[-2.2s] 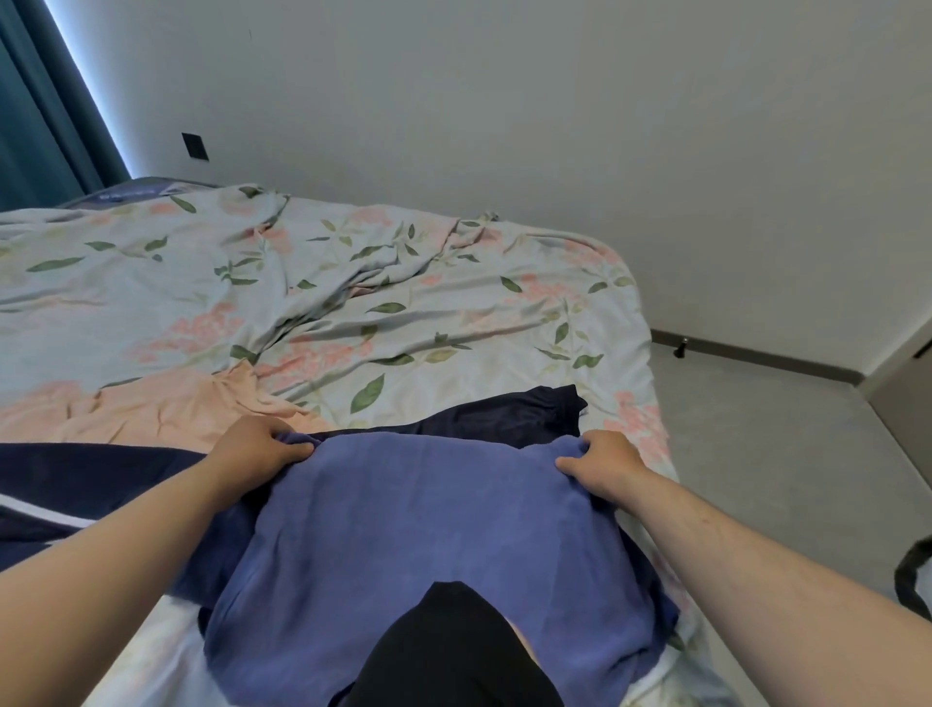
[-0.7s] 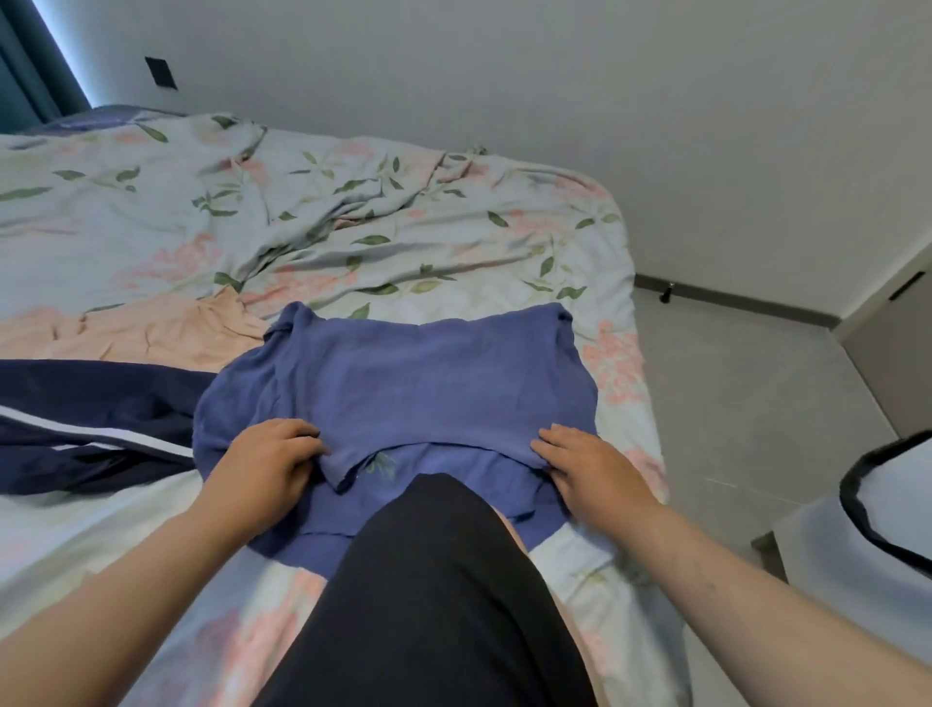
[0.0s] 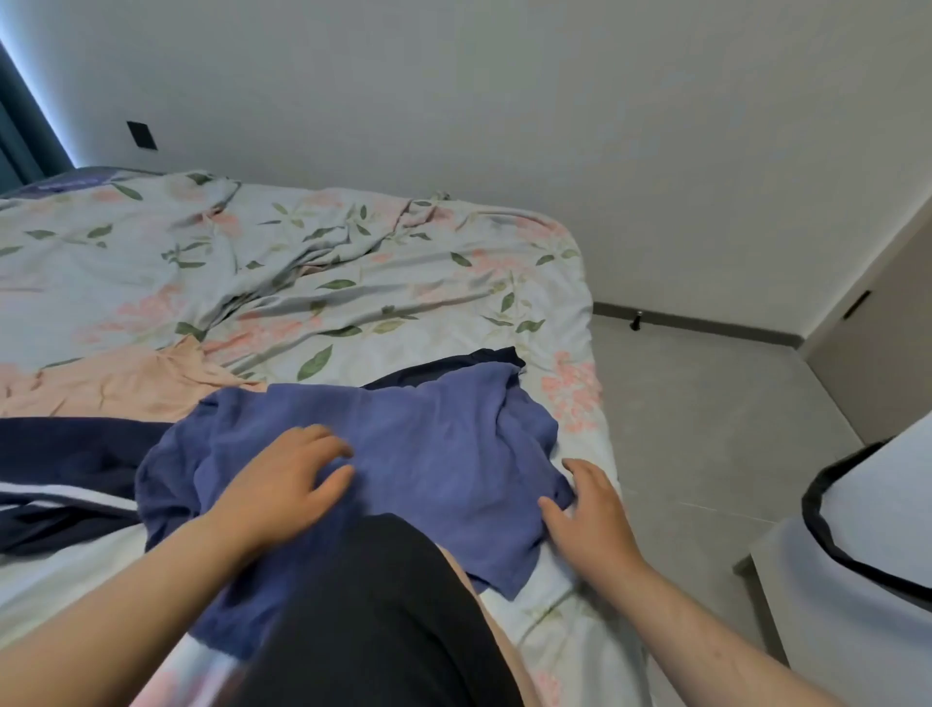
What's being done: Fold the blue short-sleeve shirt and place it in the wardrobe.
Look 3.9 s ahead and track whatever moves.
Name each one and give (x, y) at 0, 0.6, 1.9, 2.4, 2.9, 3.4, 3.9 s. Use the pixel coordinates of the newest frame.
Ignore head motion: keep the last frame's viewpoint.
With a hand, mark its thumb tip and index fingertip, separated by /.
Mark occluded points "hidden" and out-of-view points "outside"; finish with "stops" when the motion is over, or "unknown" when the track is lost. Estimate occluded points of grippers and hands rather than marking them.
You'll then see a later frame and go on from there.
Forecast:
blue short-sleeve shirt: (382, 464) (341, 424) (256, 509) (310, 452) (396, 368) (377, 431) (385, 430)
left hand: (353, 463)/(354, 468) (509, 425)/(480, 387) (237, 415)/(208, 429) (287, 367)/(293, 342) (359, 286)/(372, 270) (291, 455)/(313, 457) (352, 419)/(331, 384)
right hand: (544, 502)/(554, 479) (509, 508)/(508, 498) (300, 426)/(316, 429) (364, 366)/(367, 351) (456, 302)/(447, 280) (451, 455)/(430, 461) (418, 437)/(447, 454)

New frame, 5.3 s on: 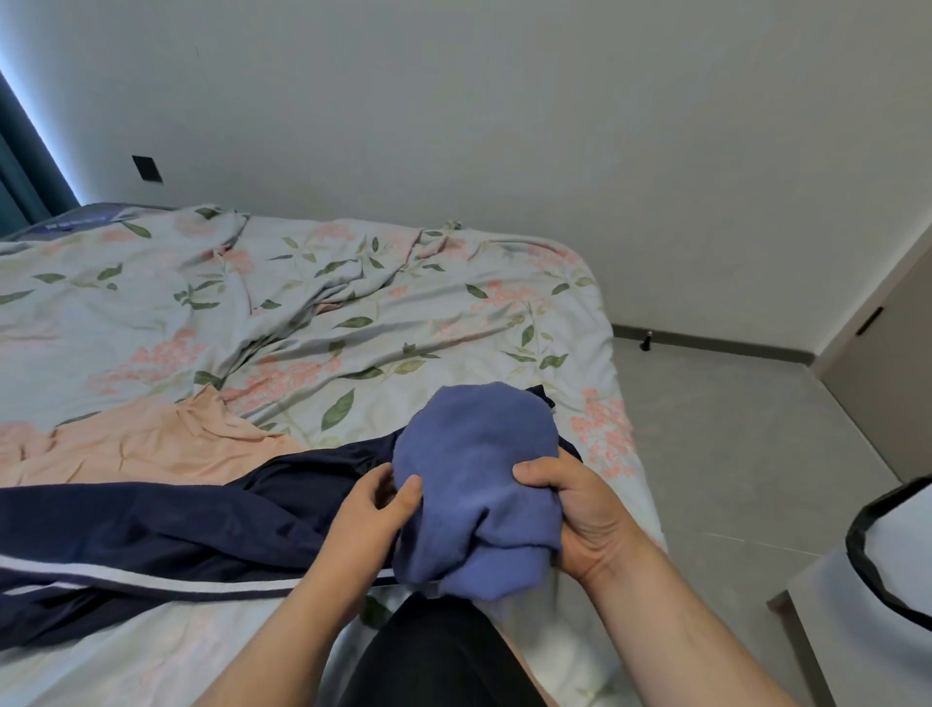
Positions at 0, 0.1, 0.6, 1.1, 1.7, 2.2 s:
blue short-sleeve shirt: (476, 488) (486, 476) (670, 508) outside outside outside
left hand: (423, 460)/(429, 467) (419, 458)/(461, 471) (603, 495)/(603, 465) outside outside outside
right hand: (506, 473)/(481, 441) (520, 460)/(493, 427) (813, 494)/(722, 409) unknown

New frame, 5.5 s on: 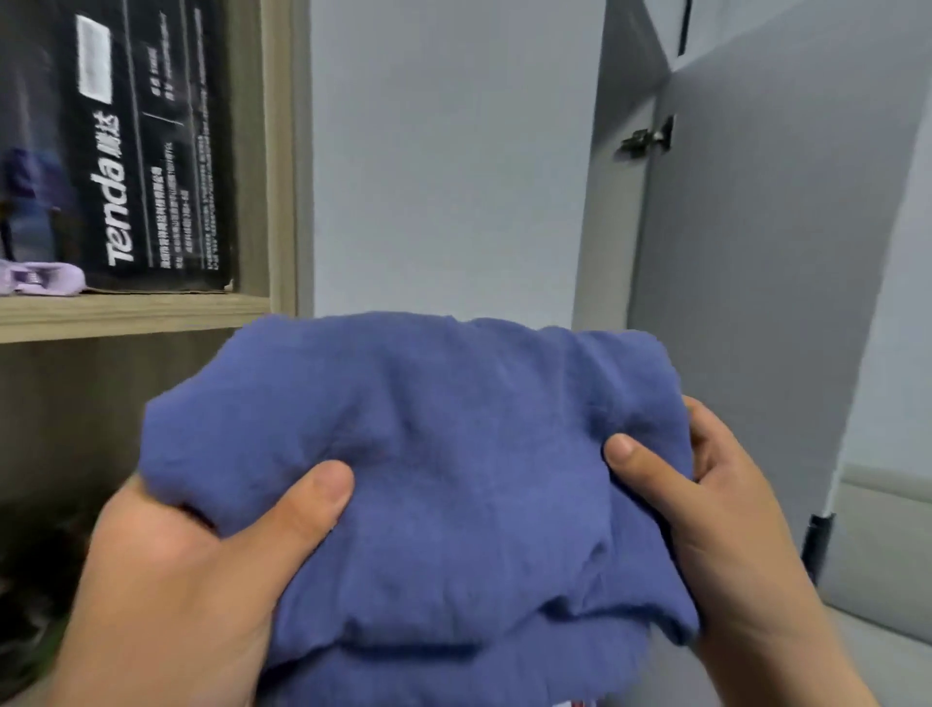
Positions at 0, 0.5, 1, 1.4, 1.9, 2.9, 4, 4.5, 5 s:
blue short-sleeve shirt: (444, 496) (648, 459) (640, 397) (616, 358) (543, 327) (523, 339) (545, 342) (545, 342) hidden
right hand: (582, 462)/(609, 405) (718, 430)/(734, 416) (681, 375)/(688, 363) (650, 344)/(653, 333) (566, 310)/(570, 309) (545, 332)/(533, 338) (599, 465)/(598, 434) (582, 517)/(578, 492) (587, 609)/(585, 583)

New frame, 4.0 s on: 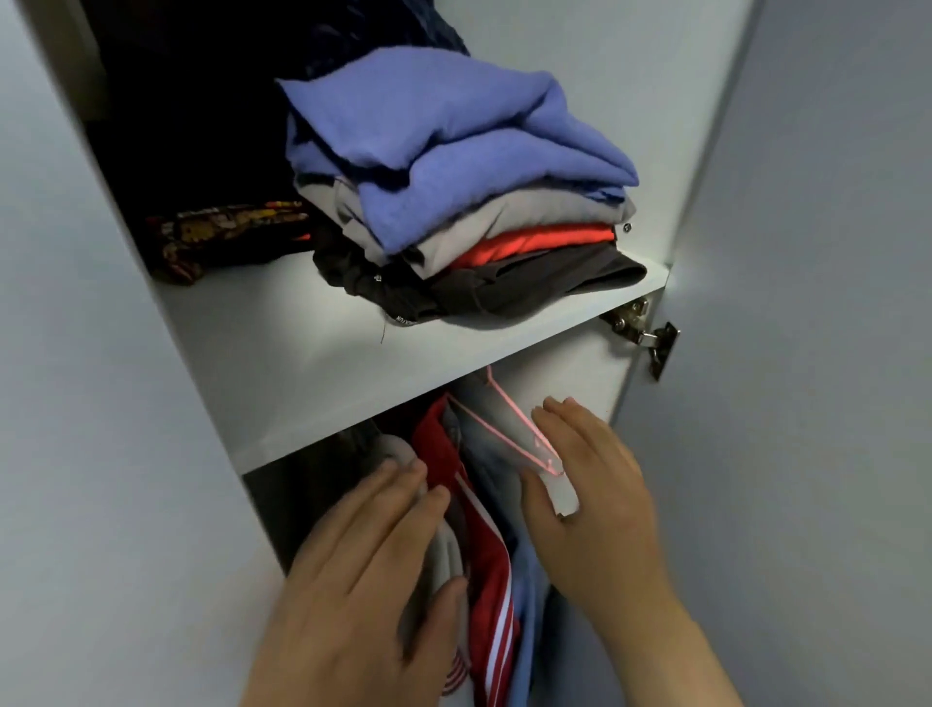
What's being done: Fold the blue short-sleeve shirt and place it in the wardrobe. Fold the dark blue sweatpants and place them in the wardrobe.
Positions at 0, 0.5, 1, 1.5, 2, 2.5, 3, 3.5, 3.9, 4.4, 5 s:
right hand: (532, 467)/(541, 403) (496, 533)/(495, 492) (474, 670)/(479, 634) outside outside unknown

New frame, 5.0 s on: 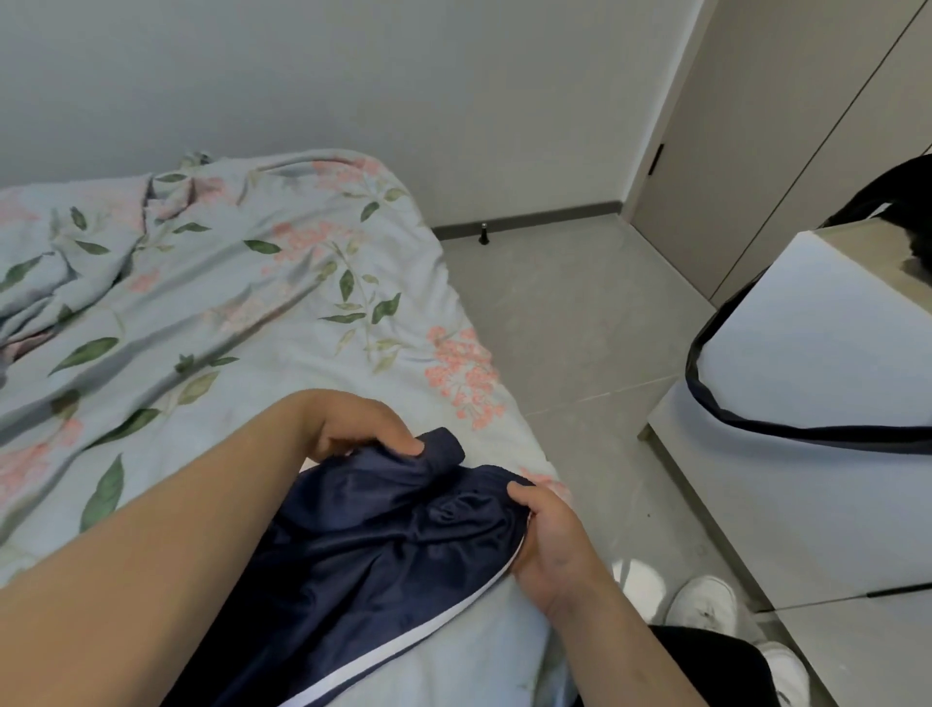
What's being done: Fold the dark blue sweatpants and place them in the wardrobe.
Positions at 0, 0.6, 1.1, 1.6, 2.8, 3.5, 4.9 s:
dark blue sweatpants with white stripes: (335, 583) (383, 699) outside outside (403, 480) outside hidden
left hand: (419, 471)/(412, 477) (384, 438)/(392, 438) (470, 499)/(489, 491) (506, 638)/(574, 572) (446, 346)/(442, 358) (183, 610)/(150, 611) outside
right hand: (497, 492)/(497, 480) (527, 495)/(526, 486) (552, 530)/(539, 514) (530, 554)/(527, 526) (508, 390)/(501, 414) (304, 556)/(276, 508) (230, 649)/(196, 575)

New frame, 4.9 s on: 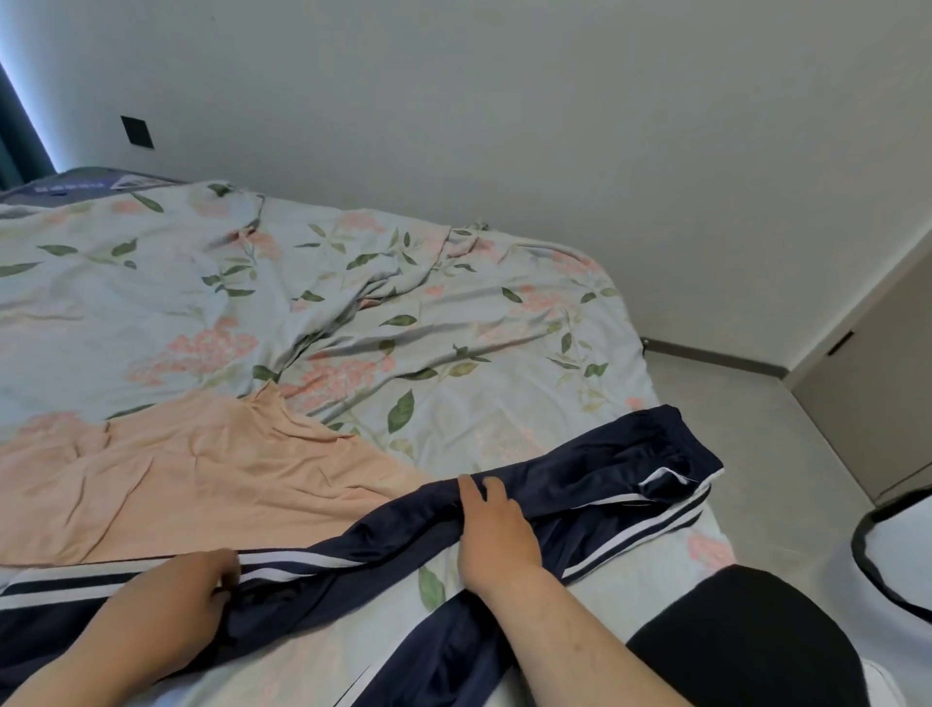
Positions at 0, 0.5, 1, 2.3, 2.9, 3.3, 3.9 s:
dark blue sweatpants with white stripes: (422, 532) (440, 506) (420, 533) (391, 560) (387, 578) (399, 573) (369, 549)
right hand: (478, 538)/(464, 481) (479, 505)/(465, 483) (498, 522)/(483, 498) (476, 554)/(477, 576) (504, 559)/(495, 562) (478, 524)/(479, 542) (461, 490)/(463, 494)

